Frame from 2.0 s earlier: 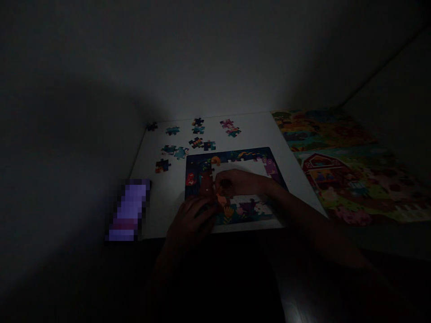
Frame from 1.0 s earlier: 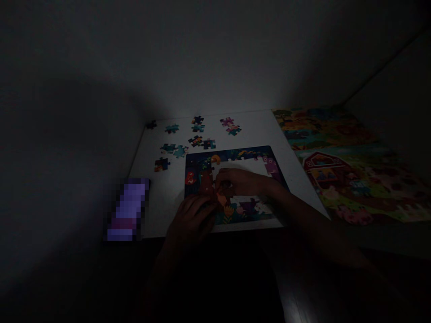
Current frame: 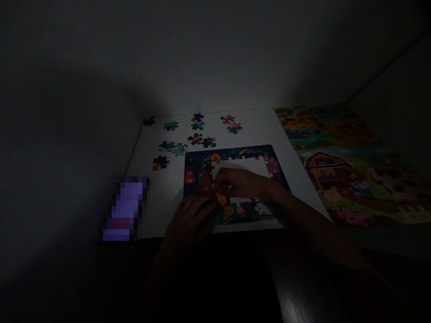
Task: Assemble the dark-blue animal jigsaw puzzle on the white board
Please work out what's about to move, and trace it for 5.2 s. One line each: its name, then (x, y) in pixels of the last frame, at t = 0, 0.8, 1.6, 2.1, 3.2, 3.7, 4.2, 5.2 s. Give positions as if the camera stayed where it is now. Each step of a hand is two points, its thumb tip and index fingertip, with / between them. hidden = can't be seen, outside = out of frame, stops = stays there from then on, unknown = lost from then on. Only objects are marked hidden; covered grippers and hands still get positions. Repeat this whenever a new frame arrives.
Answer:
navy and red-brown puzzle piece: (160, 162) (160, 162) (160, 162) (160, 162) (160, 162) (160, 162) (160, 165) (177, 144)
left hand: (210, 215)/(217, 205) (210, 215)/(217, 205) (209, 216)/(216, 207) (204, 192)/(209, 186) (208, 149)/(207, 140) (217, 160)/(218, 149) (219, 165)/(226, 159) (217, 157)/(222, 151)
right hand: (223, 193)/(215, 192) (220, 190)/(215, 191) (226, 166)/(219, 167) (223, 166)/(218, 168) (221, 167)/(220, 171) (207, 161)/(207, 162) (154, 170)/(159, 161) (175, 149)/(174, 137)

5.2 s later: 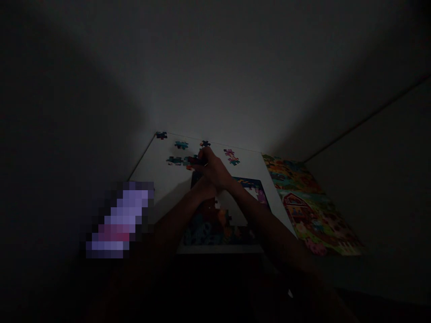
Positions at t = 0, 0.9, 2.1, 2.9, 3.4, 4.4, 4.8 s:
navy and red-brown puzzle piece: (196, 162) (222, 194) (219, 197) stops
left hand: (220, 181)/(224, 176) (215, 181)/(226, 180) (216, 181)/(227, 181) (217, 181)/(227, 182) (211, 174)/(222, 171) (189, 166)/(194, 156) (172, 163)/(168, 146)
right hand: (194, 167)/(196, 157) (224, 200)/(219, 197) (223, 201)/(217, 200) (222, 203)/(216, 201) (224, 200)/(217, 199) (233, 188)/(228, 188) (233, 188)/(228, 188)

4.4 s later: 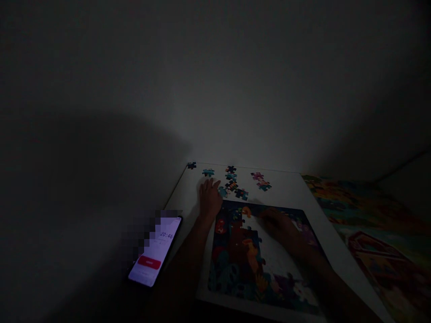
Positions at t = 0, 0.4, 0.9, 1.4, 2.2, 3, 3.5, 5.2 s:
left hand: (216, 193)/(220, 183) (201, 191)/(197, 175) (204, 186)/(204, 176) (205, 189)/(206, 181) (197, 188)/(203, 181) (210, 193)/(209, 188) (211, 191)/(207, 186) (203, 177)/(202, 174)
right hand: (265, 221)/(259, 220) (266, 221)/(259, 220) (269, 219)/(260, 217) (272, 213)/(265, 211) stops

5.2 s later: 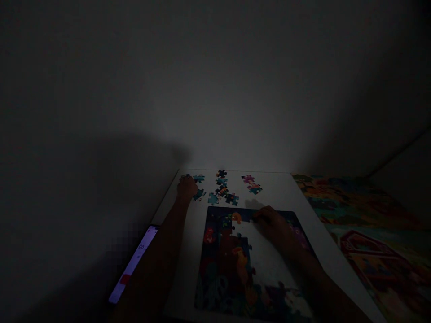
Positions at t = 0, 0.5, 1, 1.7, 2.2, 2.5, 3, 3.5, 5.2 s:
dark blue puzzle piece: (183, 178) (187, 179) (191, 179) (238, 206) (244, 216) (245, 216) (249, 213) (252, 206) hidden
right hand: (260, 218)/(254, 218) (260, 218)/(253, 218) (260, 218)/(252, 218) (259, 219)/(252, 219) (253, 219)/(248, 217) (251, 222)/(248, 211) (254, 217)/(253, 205) (256, 209)/(256, 202) (219, 175)/(223, 173)

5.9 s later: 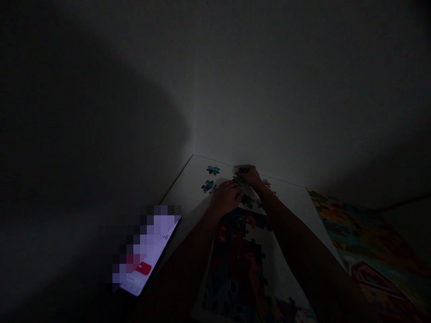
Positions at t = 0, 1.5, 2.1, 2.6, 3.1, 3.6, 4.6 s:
dark navy patterned puzzle piece: (243, 170) (260, 222) (259, 230) (257, 235) stops
left hand: (239, 195)/(242, 193) (238, 192)/(241, 190) (238, 192)/(241, 190) (238, 190)/(243, 189) (249, 235)/(259, 226) stops
right hand: (238, 174)/(243, 170) (262, 223)/(261, 215) (261, 230)/(261, 224) (259, 234)/(258, 227) stops

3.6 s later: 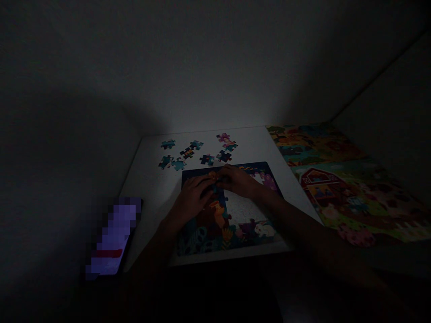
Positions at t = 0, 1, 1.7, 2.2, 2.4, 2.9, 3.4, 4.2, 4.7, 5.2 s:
left hand: (210, 190)/(217, 182) (211, 190)/(217, 181) (215, 191)/(217, 183) (209, 190)/(214, 181) (207, 188)/(212, 180) (210, 188)/(212, 179) (210, 188)/(213, 178) (214, 194)/(211, 176) (217, 197)/(211, 175) (220, 199)/(211, 176)
right hand: (219, 184)/(215, 181) (219, 184)/(217, 182) (219, 184)/(217, 181) (220, 187)/(218, 182) (218, 186)/(219, 182) (220, 183)/(217, 183) (219, 184)/(217, 181) (240, 159)/(238, 151) (238, 159)/(236, 152) (235, 157)/(236, 151)

